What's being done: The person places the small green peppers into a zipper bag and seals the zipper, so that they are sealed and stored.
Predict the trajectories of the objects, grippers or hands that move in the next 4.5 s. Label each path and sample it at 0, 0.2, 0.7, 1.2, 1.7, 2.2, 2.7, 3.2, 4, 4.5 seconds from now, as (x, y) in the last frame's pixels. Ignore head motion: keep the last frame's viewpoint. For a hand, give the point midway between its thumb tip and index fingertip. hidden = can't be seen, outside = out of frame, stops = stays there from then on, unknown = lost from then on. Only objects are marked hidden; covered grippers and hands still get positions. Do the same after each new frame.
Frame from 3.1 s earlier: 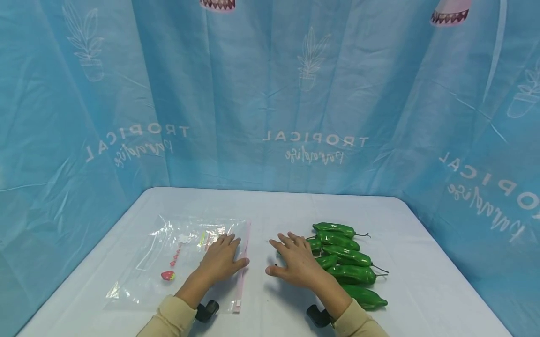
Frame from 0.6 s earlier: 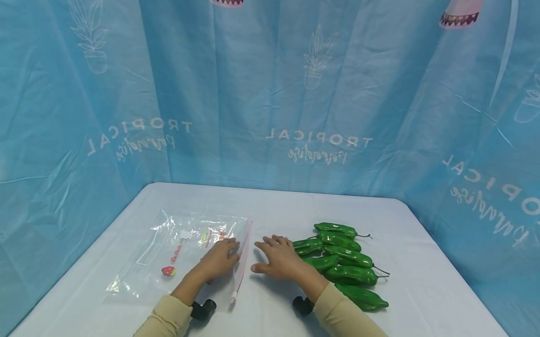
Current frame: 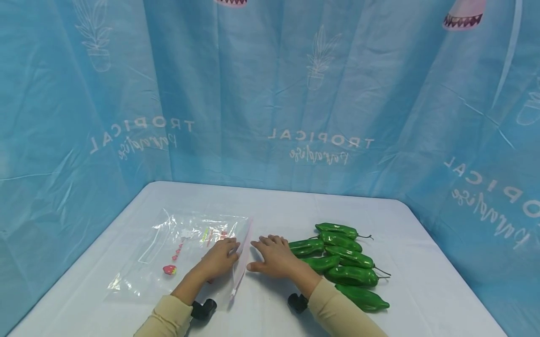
left hand: (233, 248) (233, 248) (232, 249) (232, 252) (232, 253) (233, 254) (232, 253) (231, 246) (224, 241) (219, 237)

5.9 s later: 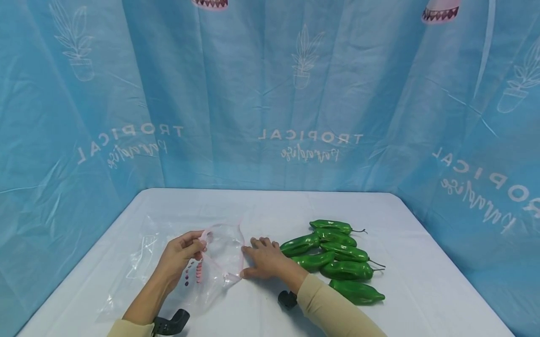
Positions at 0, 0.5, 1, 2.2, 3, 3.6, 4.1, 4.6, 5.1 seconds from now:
left hand: (201, 237) (198, 237) (198, 239) (201, 238) (199, 234) (201, 229) (202, 227) stops

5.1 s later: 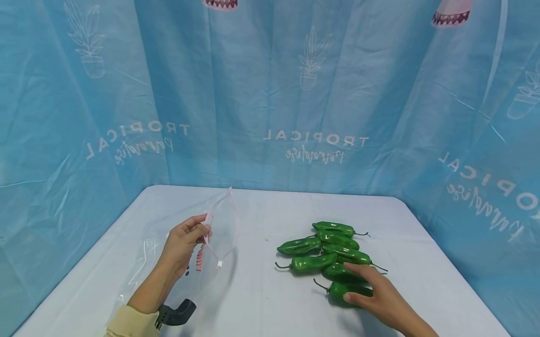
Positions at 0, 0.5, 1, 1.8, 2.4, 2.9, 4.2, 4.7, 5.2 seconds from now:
clear plastic zipper bag: (177, 264) (178, 262) (180, 259) (181, 255) stops
green pepper: (351, 294) (351, 294) (351, 294) (358, 298) (360, 299) (358, 293) (336, 248) (321, 236) (305, 227)
right hand: (335, 277) (348, 287) (358, 292) (362, 297) (363, 302) (362, 296) (342, 253) (328, 241) (315, 231)

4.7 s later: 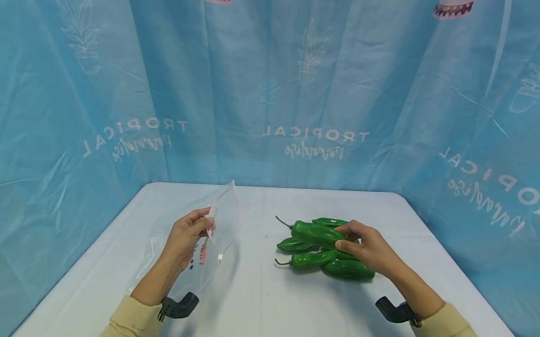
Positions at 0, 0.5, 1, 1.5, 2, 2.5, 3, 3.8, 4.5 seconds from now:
green pepper: (320, 234) (306, 224) (288, 222) (270, 216) (258, 214) (254, 214) (257, 216) (251, 218) (245, 218)
right hand: (328, 237) (315, 228) (296, 222) (279, 217) (269, 214) (265, 213) (266, 216) (259, 215) (251, 211)

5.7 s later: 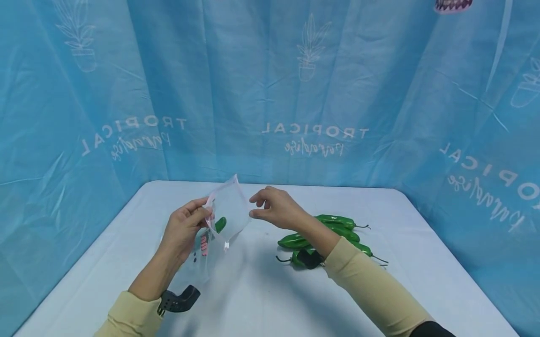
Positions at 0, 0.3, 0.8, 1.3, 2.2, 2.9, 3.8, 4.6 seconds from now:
green pepper: (340, 265) (340, 265) (340, 265) (340, 265) (340, 265) (340, 265) (353, 272) (355, 273)
right hand: (245, 208) (254, 210) (279, 215) (307, 223) (340, 240) (350, 252) (357, 262) (360, 269)

